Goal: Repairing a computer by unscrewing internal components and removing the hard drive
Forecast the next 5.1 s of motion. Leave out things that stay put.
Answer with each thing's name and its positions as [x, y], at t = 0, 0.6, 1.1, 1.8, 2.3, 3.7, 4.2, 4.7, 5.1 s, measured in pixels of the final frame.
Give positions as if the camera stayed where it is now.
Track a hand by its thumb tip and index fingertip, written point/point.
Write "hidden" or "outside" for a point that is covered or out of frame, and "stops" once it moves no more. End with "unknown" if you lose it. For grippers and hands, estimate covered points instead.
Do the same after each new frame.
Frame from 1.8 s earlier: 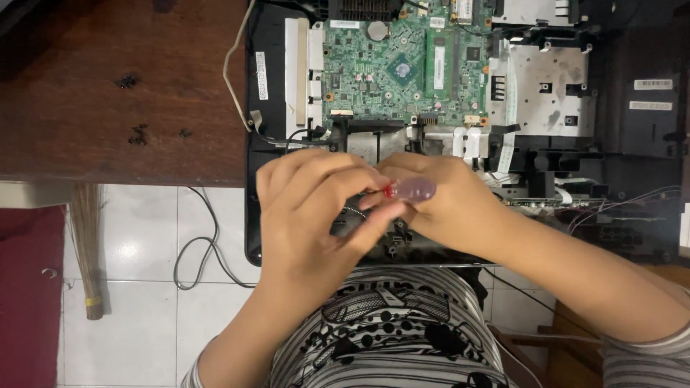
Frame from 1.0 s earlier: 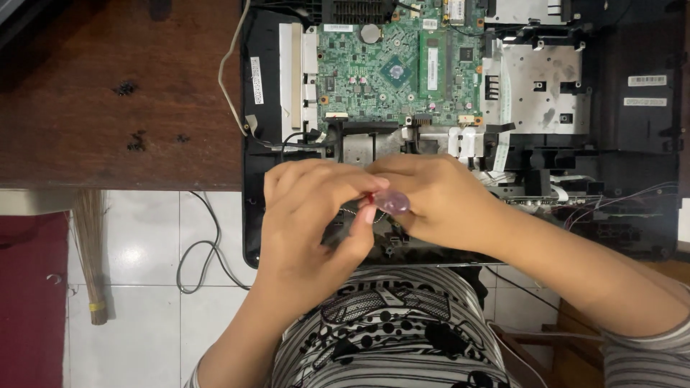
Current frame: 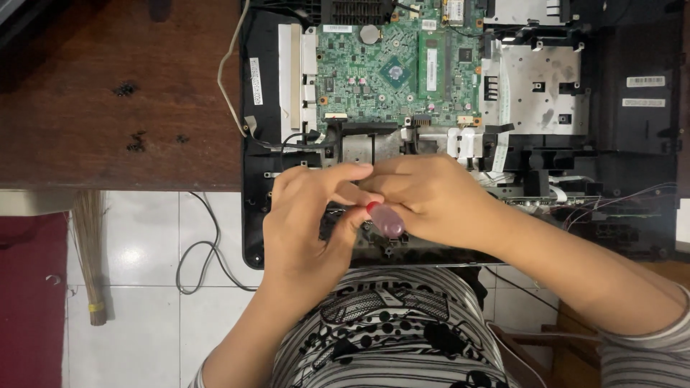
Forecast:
screwdriver with clear and red handle: [375, 210] [365, 202] [360, 199] [381, 211] hidden hidden [367, 196] [369, 198] hidden
left hand: [361, 202]/[362, 172] [365, 209]/[360, 165] [360, 201]/[366, 178] [389, 230]/[370, 206] [381, 220]/[381, 190] [363, 207]/[351, 204] [380, 207]/[369, 177] [369, 199]/[380, 194] [357, 191]/[380, 196]
right hand: [368, 210]/[365, 203] [365, 201]/[364, 194] [395, 222]/[359, 189] [353, 232]/[438, 232] [406, 208]/[388, 202] [381, 235]/[360, 176] [409, 179]/[397, 195] [348, 216]/[412, 198] [411, 190]/[361, 189]

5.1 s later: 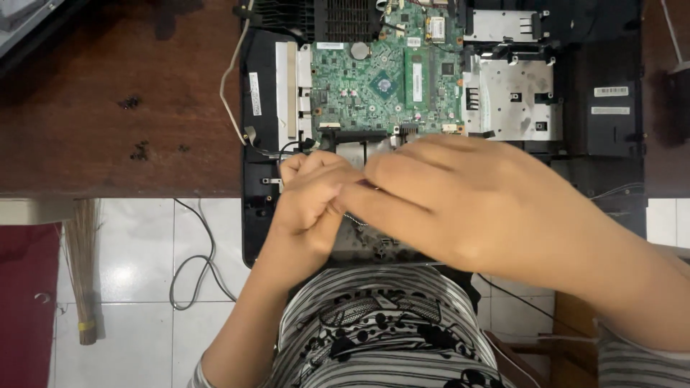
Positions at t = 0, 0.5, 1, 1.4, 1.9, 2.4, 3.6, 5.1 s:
screwdriver with clear and red handle: hidden hidden hidden hidden hidden hidden [354, 250] [545, 283]
left hand: [350, 189]/[372, 194] [358, 214]/[355, 195] [355, 201]/[369, 194] [353, 197]/[372, 191] [346, 198]/[368, 193] [359, 193]/[365, 213] [170, 175]/[172, 159] [347, 246]/[362, 247]
right hand: [398, 184]/[353, 183] [371, 189]/[349, 189] [398, 201]/[370, 203] [390, 200]/[367, 207] [370, 203]/[340, 197] [373, 195]/[380, 197] [340, 264]/[363, 239] [499, 281]/[477, 257]

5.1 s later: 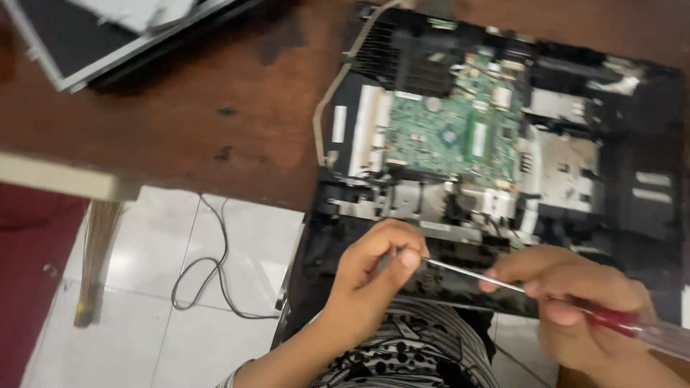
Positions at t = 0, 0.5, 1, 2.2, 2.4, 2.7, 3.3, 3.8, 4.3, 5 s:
screwdriver with clear and red handle: [598, 316] [668, 349] [648, 294] [553, 226] [548, 230] [530, 233] [532, 238] [523, 246] [513, 254] [526, 237]
small black screw: [423, 259] [484, 269] [498, 259] hidden hidden hidden hidden hidden hidden hidden
left hand: [413, 254]/[422, 260] [474, 259]/[478, 268] [490, 262]/[496, 255] [478, 268]/[474, 248] [477, 269]/[474, 248] [483, 262]/[485, 243] [546, 246]/[554, 226] [535, 253]/[550, 228] [523, 251]/[551, 227] [538, 242]/[549, 219]
right hand: [555, 307]/[530, 286] [616, 336]/[581, 312] [596, 282]/[577, 277] [531, 223]/[518, 228] [521, 229]/[516, 227] [525, 235]/[514, 236] [512, 234]/[519, 247] [508, 231]/[515, 239] [501, 239]/[503, 231] [497, 235]/[507, 234]

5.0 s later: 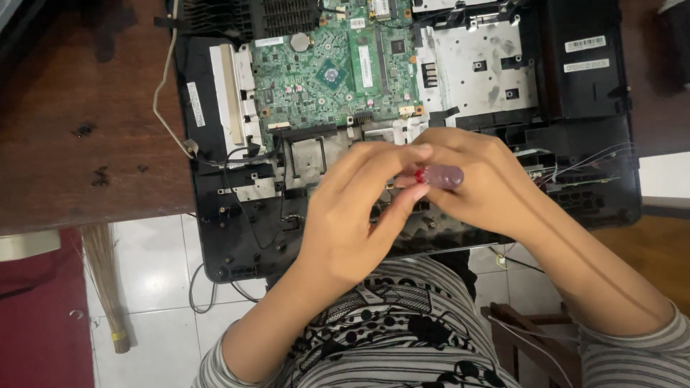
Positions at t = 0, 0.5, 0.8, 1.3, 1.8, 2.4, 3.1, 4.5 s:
left hand: [418, 183]/[424, 151] [426, 192]/[419, 168] [430, 191]/[423, 171] [425, 186]/[410, 154] [414, 177]/[424, 161] [436, 187]/[430, 161] [432, 190]/[421, 154] [392, 182]/[413, 186]
right hand: [407, 177]/[418, 173] [405, 179]/[409, 175] [401, 175]/[420, 178] [407, 176]/[415, 177] [483, 162]/[437, 146] [410, 188]/[464, 156] [478, 160]/[444, 155] [463, 149]/[437, 160]

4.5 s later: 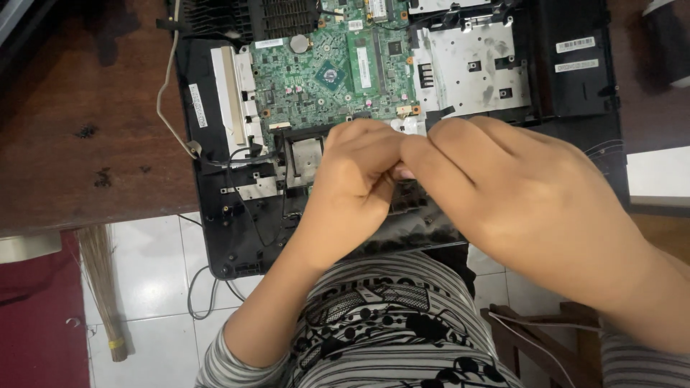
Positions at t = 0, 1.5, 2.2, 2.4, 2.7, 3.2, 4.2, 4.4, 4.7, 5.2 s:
screwdriver with clear and red handle: hidden [429, 149] [416, 160] [425, 147] [408, 126] [306, 136] [305, 145] [311, 165] [306, 149] [374, 50]
left hand: [386, 176]/[406, 179] [205, 196]/[219, 190] [212, 198]/[223, 188] [216, 199]/[229, 187] [218, 200]/[227, 184] [258, 199]/[242, 166] [270, 202]/[239, 164] [270, 201]/[237, 163] [272, 200]/[238, 162] [232, 195]/[193, 145]
right hand: [453, 142]/[428, 153] [414, 122]/[486, 150] [411, 140]/[478, 161] [419, 131]/[492, 149] [394, 142]/[402, 110] [316, 160]/[320, 132] [317, 157]/[316, 151] [326, 177]/[321, 175] [320, 160]/[312, 150] [396, 50]/[386, 31]

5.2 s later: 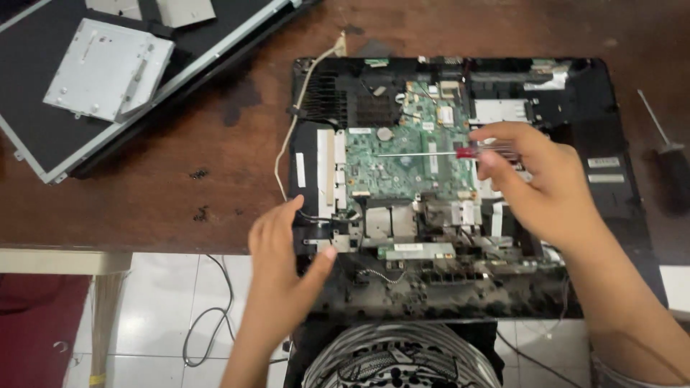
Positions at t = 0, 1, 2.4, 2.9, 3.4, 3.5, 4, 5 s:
screwdriver with clear and red handle: [464, 153] [444, 159] hidden hidden [462, 159] [492, 154] [496, 210] [553, 167]
silver optical drive: [109, 71] [70, 57] [67, 111] stops
hard drive with white label: hidden [168, 72] [168, 72] [167, 73] [165, 13] [221, 28] [446, 190] [494, 121]
left hand: [325, 247]/[300, 202] [121, 104]/outside [174, 97]/[140, 48] [184, 103]/[147, 37] [187, 49]/outside [235, 80]/outside [428, 216]/[479, 178] unknown
right hand: [485, 157]/[474, 141] [464, 161]/[456, 151] unknown

